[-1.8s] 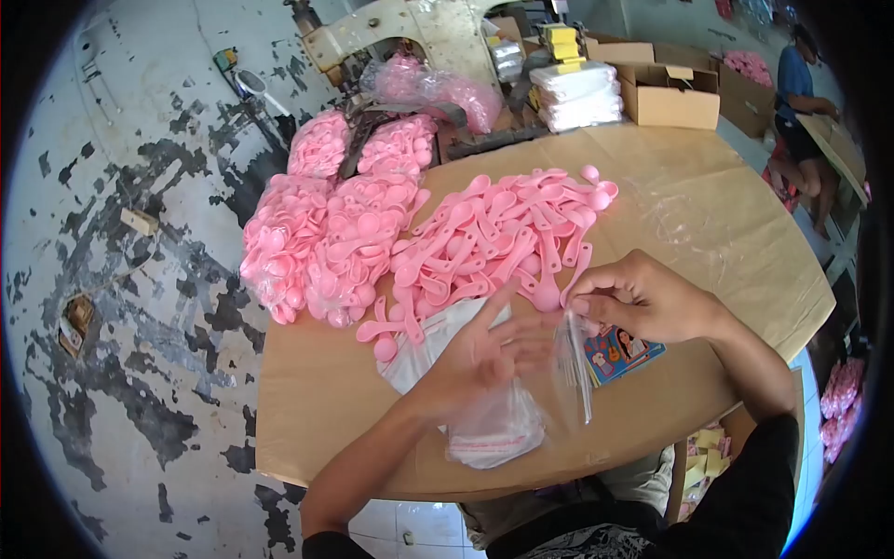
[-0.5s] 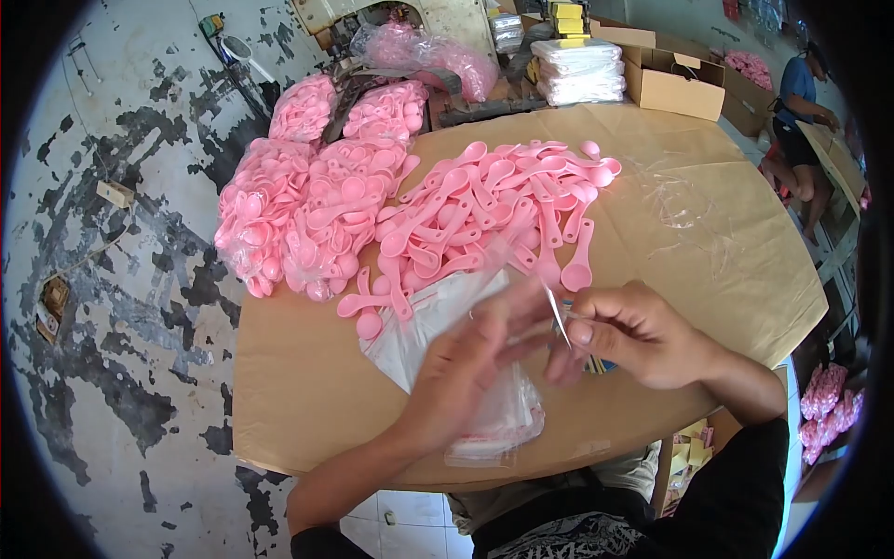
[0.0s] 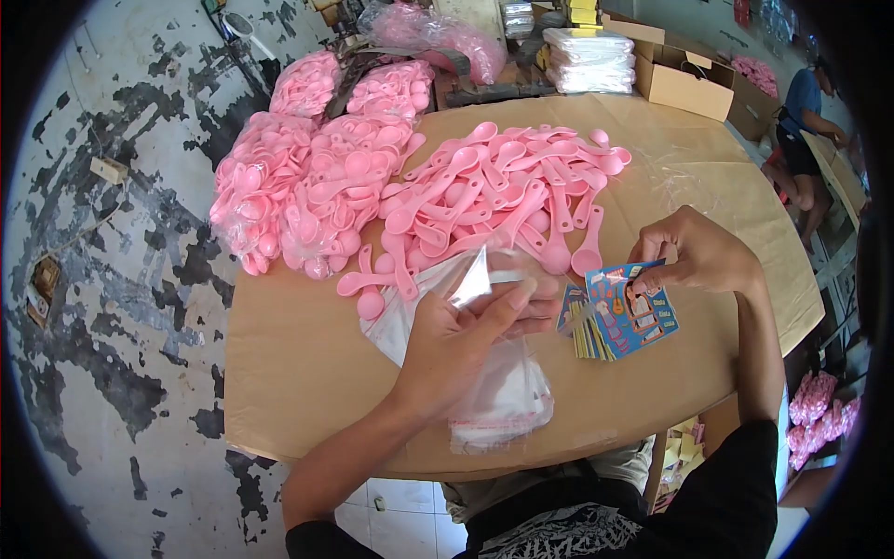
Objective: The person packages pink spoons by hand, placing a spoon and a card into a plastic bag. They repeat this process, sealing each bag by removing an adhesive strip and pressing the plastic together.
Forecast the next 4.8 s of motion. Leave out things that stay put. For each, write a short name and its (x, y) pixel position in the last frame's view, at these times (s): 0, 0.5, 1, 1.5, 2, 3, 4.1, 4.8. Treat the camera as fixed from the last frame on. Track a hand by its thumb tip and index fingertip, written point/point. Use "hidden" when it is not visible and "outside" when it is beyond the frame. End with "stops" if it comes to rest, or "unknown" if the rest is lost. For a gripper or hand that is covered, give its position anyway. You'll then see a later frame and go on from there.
clear plastic bag: (489, 279) (443, 274) (451, 283) (491, 321) (534, 348) (415, 267) (589, 307) (563, 315)
blue picture card with yellow back: (631, 305) (555, 274) (546, 311) (534, 329) (486, 342) (399, 268) (593, 336) (571, 334)
pink plastic spoon: hidden hidden hidden hidden hidden (595, 237) (581, 279) (566, 279)
left hand: (522, 286)/(525, 261) (473, 255)/(478, 239) (526, 296)/(541, 286) (565, 339)/(539, 249) (558, 376)/(558, 309) (455, 261)/(420, 208) (613, 352)/(611, 299) (521, 272)/(537, 249)
right hand: (641, 287)/(641, 274) (579, 286)/(565, 280) (569, 318)/(550, 309) (570, 329)/(545, 318) (558, 330)/(557, 326) (631, 217)/(617, 235) (599, 236)/(599, 233) (577, 234)/(562, 206)

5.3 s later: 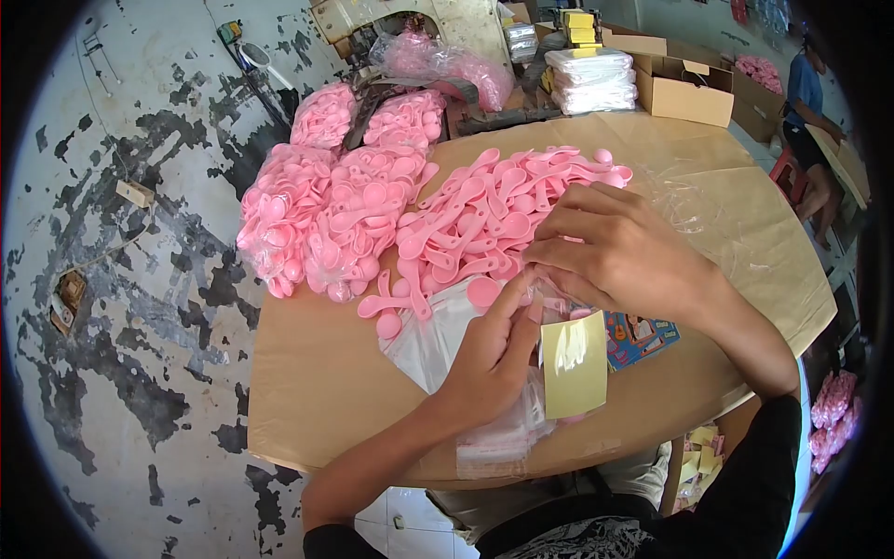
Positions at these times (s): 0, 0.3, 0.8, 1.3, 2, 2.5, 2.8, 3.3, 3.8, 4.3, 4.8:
clear plastic bag: (570, 347) (575, 354) (584, 337) (577, 320) (558, 319) (576, 329) (574, 339) (578, 344) (578, 320) (772, 426) hidden
blue picture card with yellow back: (574, 365) (578, 374) (586, 362) (574, 343) (561, 335) (577, 336) (574, 340) (578, 347) (578, 322) (773, 429) hidden
pink plastic spoon: (567, 310) (579, 323) (588, 308) (577, 295) (557, 286) (563, 283) (584, 396) (582, 398) (594, 373) hidden hidden
bunch of clear plastic bags: hidden hidden hidden hidden hidden hidden hidden hidden hidden (489, 377) (518, 372)
stack of clear plastic bags: (447, 356) (447, 356) (447, 356) (447, 356) (447, 356) (447, 356) (447, 356) (447, 356) (447, 356) (472, 381) (496, 371)
left hand: (533, 309)/(540, 270) (542, 320)/(547, 286) (544, 316)/(548, 278) (552, 297)/(560, 276) (521, 284)/(538, 268) (539, 295)/(555, 271) (537, 303)/(557, 286) (533, 312)/(545, 309) (555, 322)/(531, 260) (431, 400)/(426, 354) (465, 396)/(475, 349)
right hand: (564, 273)/(551, 254) (571, 280)/(570, 264) (584, 215)/(594, 201) (691, 156)/(673, 136) (568, 303)/(551, 283) (585, 283)/(565, 265) (597, 285)/(574, 277) (614, 287)/(601, 302) (587, 289)/(574, 263) (775, 392)/(776, 389) (731, 332)/(722, 316)

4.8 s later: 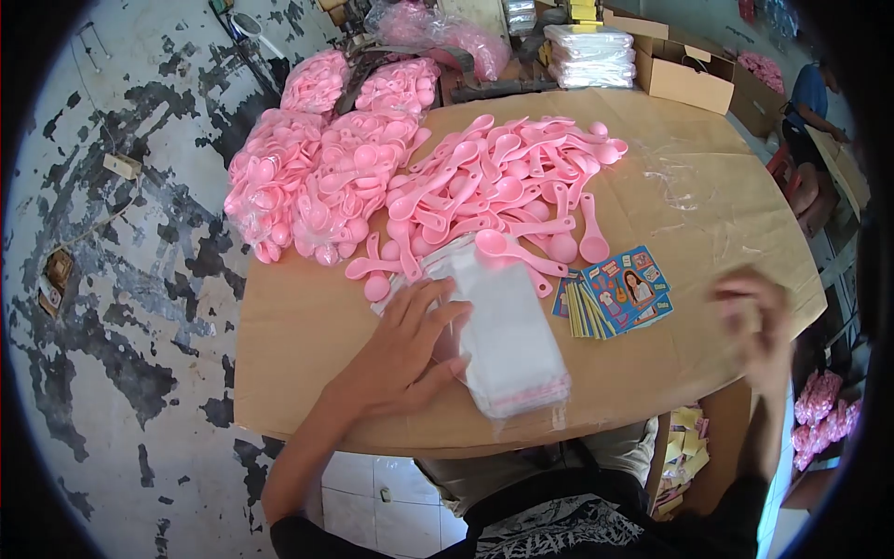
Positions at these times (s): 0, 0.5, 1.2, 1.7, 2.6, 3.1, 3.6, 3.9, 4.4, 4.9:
bunch of clear plastic bags: (510, 335) (481, 324) (482, 324) (491, 304) (536, 175) (540, 172) stops
stack of clear plastic bags: (489, 333) (462, 325) (462, 323) (475, 344) (479, 323) stops
left hand: (456, 359)/(467, 310) (437, 306)/(439, 260) (408, 327)/(434, 254) (408, 319)/(424, 247) (395, 300)/(438, 259) (408, 316)/(446, 263) (408, 327)/(443, 262) (408, 331)/(439, 265) (407, 299)/(432, 262) (412, 354)/(432, 269)
right hand: (726, 304)/(718, 288) (488, 314)/(485, 254) (489, 320)/(471, 257) (496, 272)/(478, 238) (550, 161)/(540, 148) (555, 151)/(539, 133) (557, 148)/(545, 129) (556, 145)/(546, 130) (565, 149)/(557, 137) (562, 145)/(556, 132)

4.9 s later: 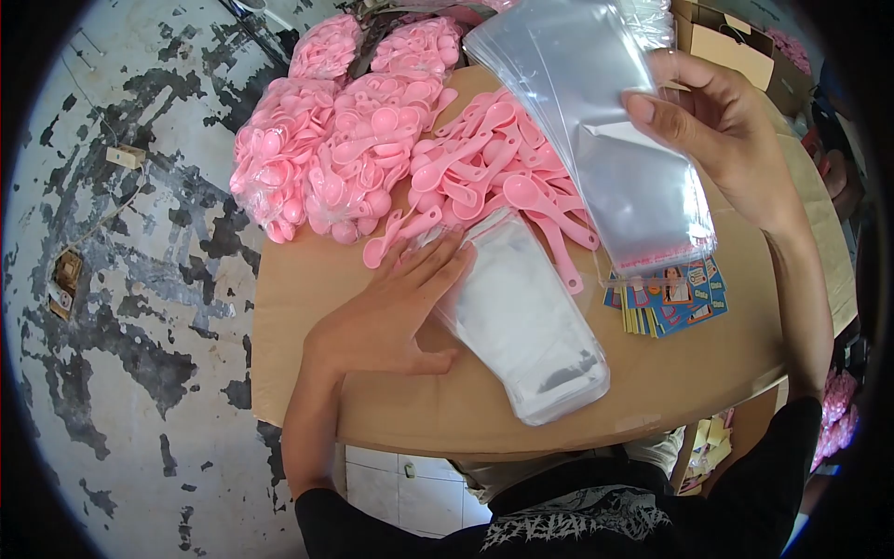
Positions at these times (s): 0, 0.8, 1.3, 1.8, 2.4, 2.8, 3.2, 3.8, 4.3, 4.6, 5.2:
bunch of clear plastic bags: (609, 137) (610, 138) (589, 188) (567, 227) (533, 299) (534, 301) (527, 305) (548, 330) stops
stack of clear plastic bags: (524, 316) (530, 319) (529, 316) (534, 335) (536, 325) (531, 326) (528, 321) (549, 339) stops
clear plastic bag: hidden hidden hidden hidden hidden hidden (524, 310) (531, 195) (505, 206) (492, 205) (441, 199)
blue picture card with yellow back: hidden hidden hidden hidden hidden hidden (659, 318) (683, 308) (624, 200) (607, 170) (601, 188)
left hand: (445, 350)/(468, 252) (462, 308)/(510, 273) (462, 351)/(507, 264) (478, 332)/(470, 246) (506, 346)/(471, 333) (484, 341)/(472, 317) (489, 354)/(505, 321) (495, 162)/(533, 155) (539, 203)/(541, 189) (525, 190)/(526, 176) (463, 168)/(465, 161)
right hand: (638, 108)/(624, 91) (639, 115)/(619, 87) (615, 166)/(600, 157) (597, 207)/(573, 187) (565, 327)/(545, 247) (566, 278)/(550, 231) (583, 238)/(566, 214) (669, 256)/(664, 207) (635, 210)/(625, 205) (618, 187)/(605, 175) (615, 202)/(594, 185)

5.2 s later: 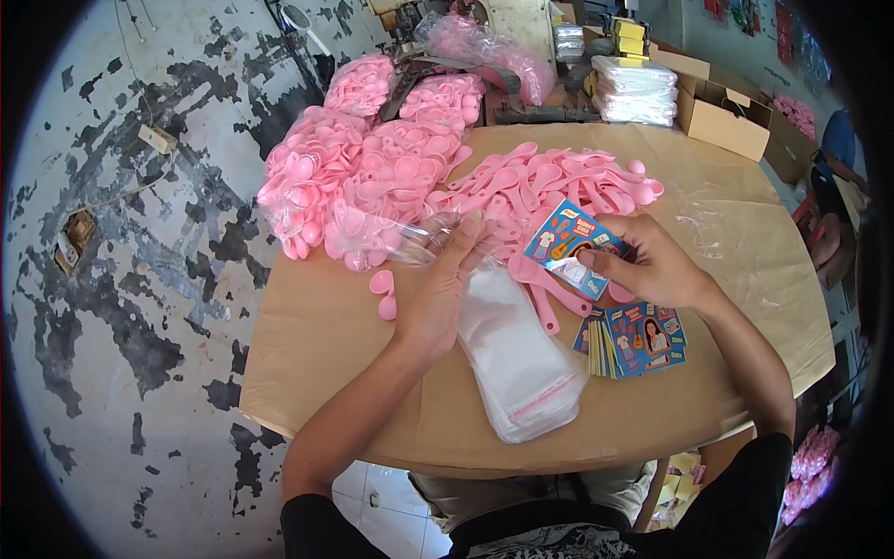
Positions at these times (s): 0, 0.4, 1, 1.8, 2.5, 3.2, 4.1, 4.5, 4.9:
clear plastic bag: (447, 245) (448, 245) (504, 285) (448, 262) (471, 252) (416, 216) (453, 236) (601, 214) (549, 324)
blue picture card with yellow back: (574, 249) (557, 282) (522, 276) (407, 257) (442, 247) (385, 219) (425, 240) (585, 221) (587, 291)
pink plastic spoon: hidden hidden hidden hidden (584, 201) (537, 194) (496, 237) (626, 215) (552, 335)
left hand: (468, 222)/(470, 217) (498, 230)/(493, 227) (537, 267)/(534, 253) (452, 252)/(442, 206) (478, 249)/(463, 218) (393, 202)/(390, 178) (428, 234)/(431, 197) (433, 219)/(440, 185) (553, 354)/(545, 276)
right hand: (585, 261)/(571, 246) (572, 296)/(561, 284) (559, 283)/(546, 282) (492, 262)/(500, 263) (577, 212)/(575, 191) (561, 193)/(546, 189) (527, 229)/(506, 219) (679, 180)/(665, 167) (581, 265)/(569, 237)

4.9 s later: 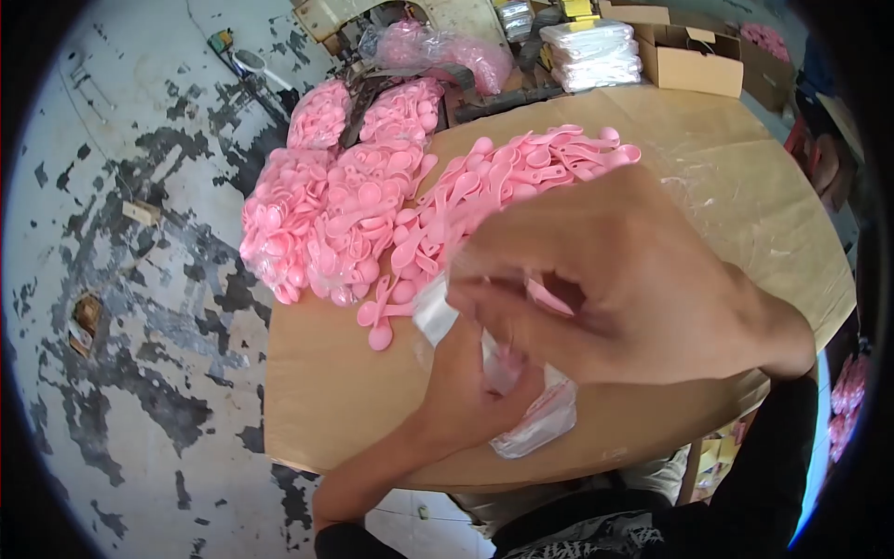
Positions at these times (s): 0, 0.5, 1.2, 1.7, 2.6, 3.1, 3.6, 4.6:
clear plastic bag: (506, 349) (539, 350) (539, 374) (539, 355) (535, 366) (563, 370) (579, 363) (572, 383)
blue picture card with yellow back: (546, 300) (553, 395) (548, 398) (542, 391) (541, 403) (567, 391) (580, 378) (572, 390)
pink plastic spoon: (511, 361) (533, 346) (527, 347) (518, 337) (524, 342) (544, 331) (557, 314) (545, 332)
left hand: (532, 369)/(510, 288) (520, 339)/(543, 296) (488, 318)/(502, 279) (473, 299)/(497, 261) (482, 302)/(491, 255) (528, 325)/(547, 296) (524, 326)/(536, 276) (518, 334)/(547, 320)
right hand: (506, 297)/(487, 267) (520, 265)/(491, 244) (516, 288)/(509, 265) (538, 189)/(551, 171) (575, 374)/(583, 340) (576, 331)/(571, 322) (600, 305)/(580, 294) (610, 317)/(578, 323)

